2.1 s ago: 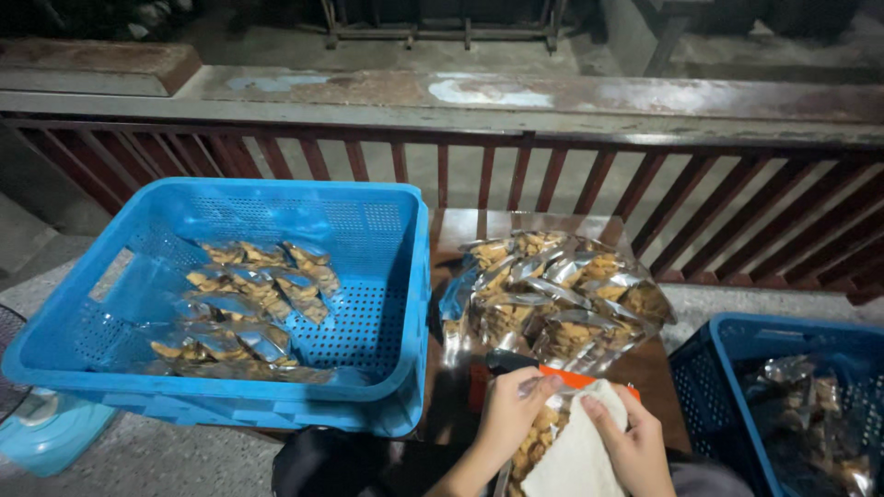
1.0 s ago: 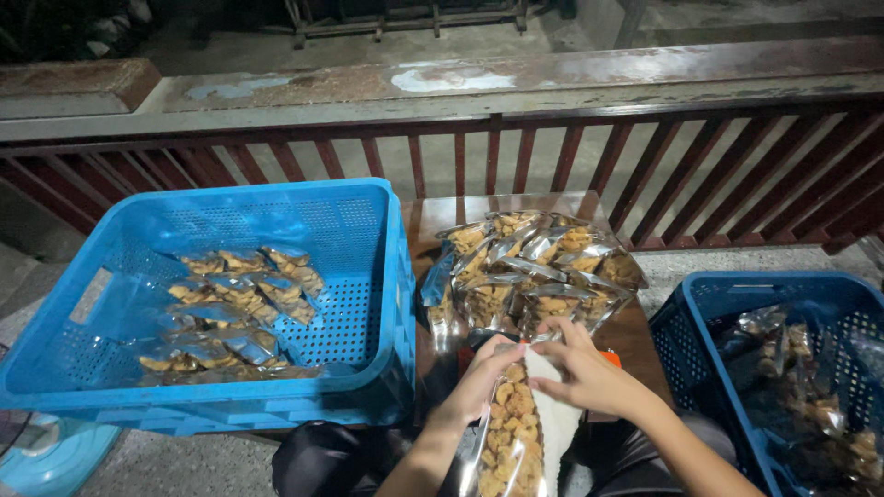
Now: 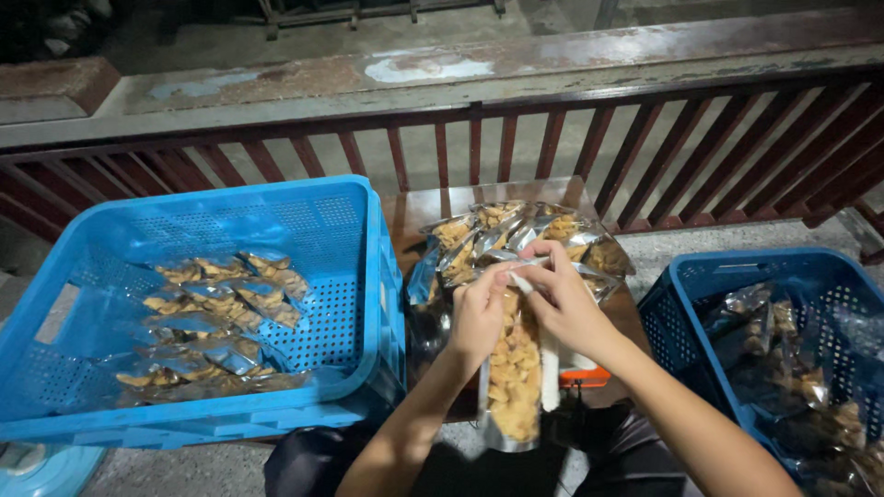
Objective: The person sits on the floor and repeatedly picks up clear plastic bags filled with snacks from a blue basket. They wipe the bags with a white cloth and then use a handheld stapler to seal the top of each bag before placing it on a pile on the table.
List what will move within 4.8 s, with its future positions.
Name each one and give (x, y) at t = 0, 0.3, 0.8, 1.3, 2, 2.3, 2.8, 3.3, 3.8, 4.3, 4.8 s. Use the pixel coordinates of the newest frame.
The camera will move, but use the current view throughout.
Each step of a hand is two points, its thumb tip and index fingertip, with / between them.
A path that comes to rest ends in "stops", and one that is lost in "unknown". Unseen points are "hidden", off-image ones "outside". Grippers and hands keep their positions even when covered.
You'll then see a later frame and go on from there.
white cloth: (548, 352) (565, 354) (554, 353) (525, 344) (507, 383) (523, 378) (523, 400) (522, 347) (536, 365) (611, 418) (578, 414)
clear foil-backed snack bag: (512, 366) (520, 363) (511, 367) (492, 357) (471, 403) (482, 384) (497, 334) (494, 318) (489, 301) (559, 339) (581, 311)
left hand: (504, 270)/(516, 264) (499, 277)/(508, 271) (502, 294)/(513, 284) (502, 317)/(504, 300) (485, 309)/(490, 307) (479, 301)/(487, 303) (463, 258)/(461, 247) (502, 337)/(512, 313) (488, 323)/(474, 294) (506, 306)/(521, 297) (555, 332)/(536, 294)
right hand: (531, 297)/(515, 278) (550, 300)/(534, 277) (555, 309)/(541, 287) (522, 320)/(514, 285) (527, 335)/(529, 317) (545, 330)/(554, 316) (527, 375)/(539, 339) (515, 332)/(533, 283) (506, 358)/(549, 317) (593, 373)/(588, 351) (585, 392)/(578, 365)

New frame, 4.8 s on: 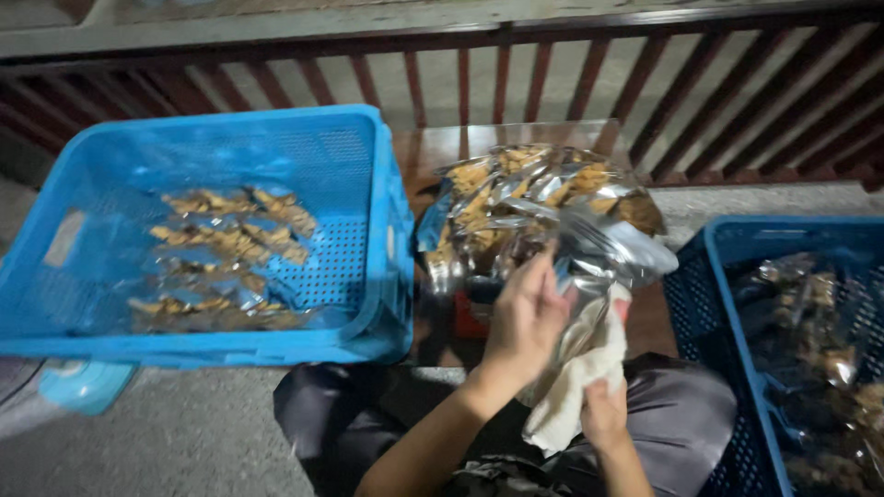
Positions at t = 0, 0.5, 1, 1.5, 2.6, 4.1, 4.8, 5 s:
white cloth: (580, 373) (558, 364) (591, 330) (505, 314) (407, 296) (305, 187) (488, 304) (472, 302)
clear foil-backed snack bag: (597, 269) (558, 264) (547, 216) (474, 261) hidden hidden (460, 251) (460, 251)
left hand: (566, 292)/(549, 249) (542, 319)/(504, 240) (489, 247)/(485, 210) (422, 256)/(435, 240) (323, 216)/(320, 209) (199, 204)/(178, 191) (278, 289)/(271, 284) (280, 282)/(274, 278)
right hand: (590, 352)/(586, 324) (548, 312)/(560, 283) (554, 288)/(581, 216) (463, 265)/(450, 236) (453, 213)/(425, 226) (326, 211)/(314, 213) (454, 268)/(446, 260) (457, 267)/(450, 259)

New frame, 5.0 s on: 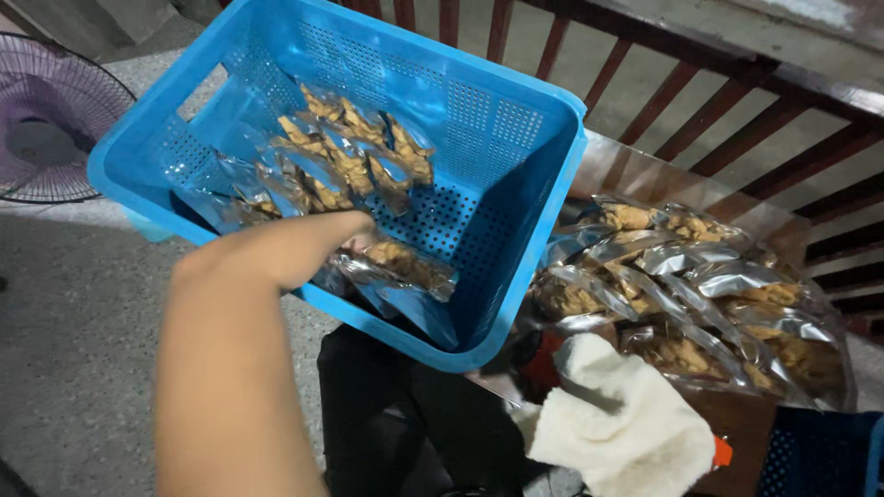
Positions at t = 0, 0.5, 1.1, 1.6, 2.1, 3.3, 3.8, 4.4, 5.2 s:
white cloth: (619, 421) (663, 436) outside outside outside outside outside outside outside
clear foil-backed snack bag: (403, 266) (483, 194) outside outside outside outside outside outside (663, 493)
left hand: (384, 247)/(378, 238) (471, 194)/(472, 172) (657, 459)/(646, 459) outside outside outside outside/(681, 496) (665, 472)/(660, 474) (717, 466)/(711, 412)
right hand: (621, 372)/(607, 348) (633, 402)/(625, 355) outside outside outside outside outside outside outside

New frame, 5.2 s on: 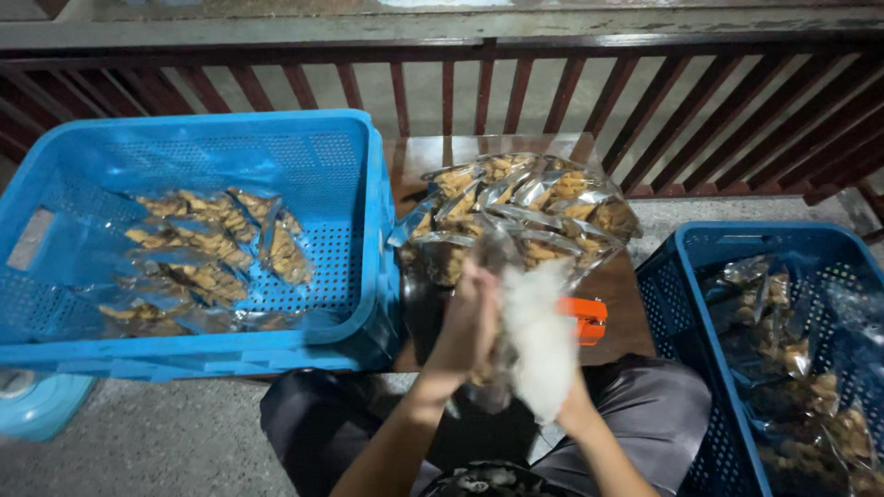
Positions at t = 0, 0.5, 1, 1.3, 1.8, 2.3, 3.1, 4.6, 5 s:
white cloth: (539, 335) (502, 296) (510, 327) (530, 361) (522, 369) (509, 341) (685, 367) (530, 352) (478, 349)
clear foil-backed snack bag: (493, 318) (457, 274) (453, 276) (456, 276) (501, 285) (481, 286) (684, 279) (572, 265) (572, 265)
left hand: (489, 272)/(488, 249) (461, 307)/(466, 276) (457, 301)/(476, 286) (396, 279)/(456, 254) (451, 282)/(504, 269) (446, 309)/(476, 270) (677, 268)/(702, 238) (502, 266)/(501, 261) (330, 201)/(300, 186)
right hand: (530, 359)/(544, 309) (499, 317)/(516, 260) (499, 339)/(523, 270) (532, 347)/(529, 312) (486, 395)/(493, 333) (471, 332)/(492, 272) (686, 298)/(686, 281) (549, 319)/(529, 302) (485, 264)/(456, 262)

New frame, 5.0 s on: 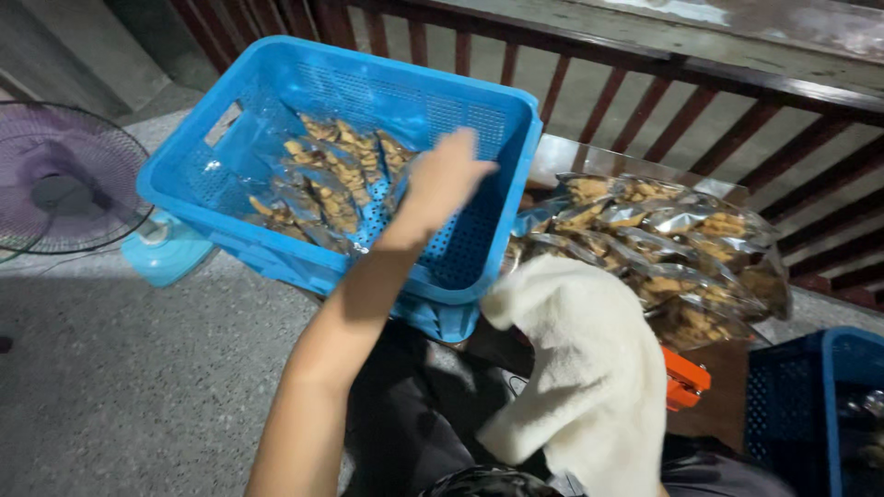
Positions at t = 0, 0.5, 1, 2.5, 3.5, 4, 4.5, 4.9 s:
white cloth: (587, 370) (596, 322) (659, 345) (620, 403) (606, 430) (614, 420) (645, 415) (627, 402)
clear foil-backed snack bag: (399, 191) (427, 193) (532, 252) (539, 444) (539, 456) (544, 460) (565, 458) (556, 425)
left hand: (492, 180)/(470, 158) (414, 148)/(414, 150) (514, 174)/(520, 162) (598, 355)/(592, 339) (594, 365)/(594, 351) (595, 362)/(602, 359) (624, 368)/(627, 357) (611, 351)/(615, 346)
right hand: (626, 291)/(593, 278) (627, 299)/(607, 280) (662, 329)/(655, 302) (620, 413)/(621, 388) (603, 385)/(615, 365) (610, 398)/(603, 372) (641, 402)/(644, 385) (657, 384)/(657, 367)

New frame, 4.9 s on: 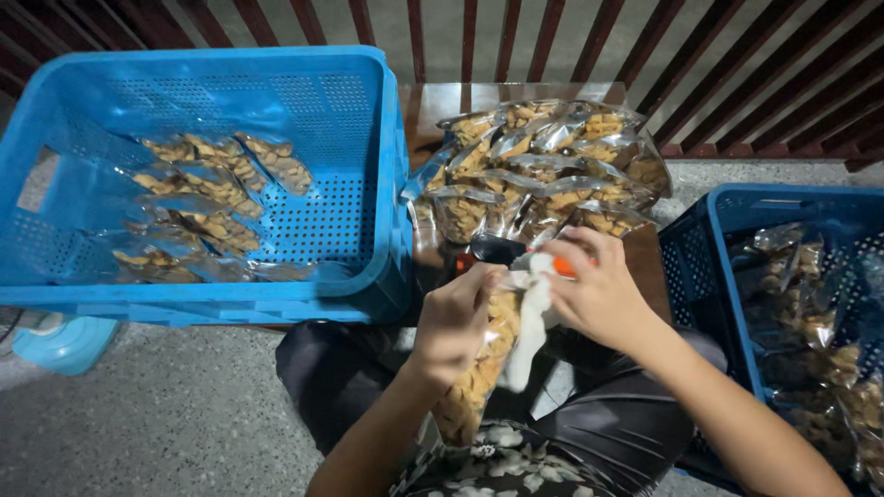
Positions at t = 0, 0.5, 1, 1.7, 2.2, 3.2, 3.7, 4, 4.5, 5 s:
white cloth: (530, 318) (522, 325) (538, 329) (551, 300) (535, 313) (535, 295) (524, 357) (553, 349) (523, 342) (498, 322)
clear foil-backed snack bag: (478, 362) (473, 357) (489, 364) (514, 290) (525, 260) (495, 238) (511, 245) (521, 264) (536, 244) (500, 240)
left hand: (494, 279)/(498, 272) (498, 278)/(499, 276) (504, 287)/(510, 285) (480, 198)/(485, 215) (521, 228)/(524, 208) (493, 284)/(492, 246) (447, 227)/(487, 217) (467, 219)/(486, 220) (509, 269)/(512, 243) (488, 249)/(489, 220)
right hand: (552, 292)/(547, 276) (506, 285)/(504, 267) (523, 298)/(522, 276) (551, 294)/(549, 269) (521, 334)/(542, 285) (518, 302)/(554, 234) (570, 328)/(579, 292) (549, 343)/(561, 312) (520, 264)/(532, 218) (496, 282)/(521, 232)

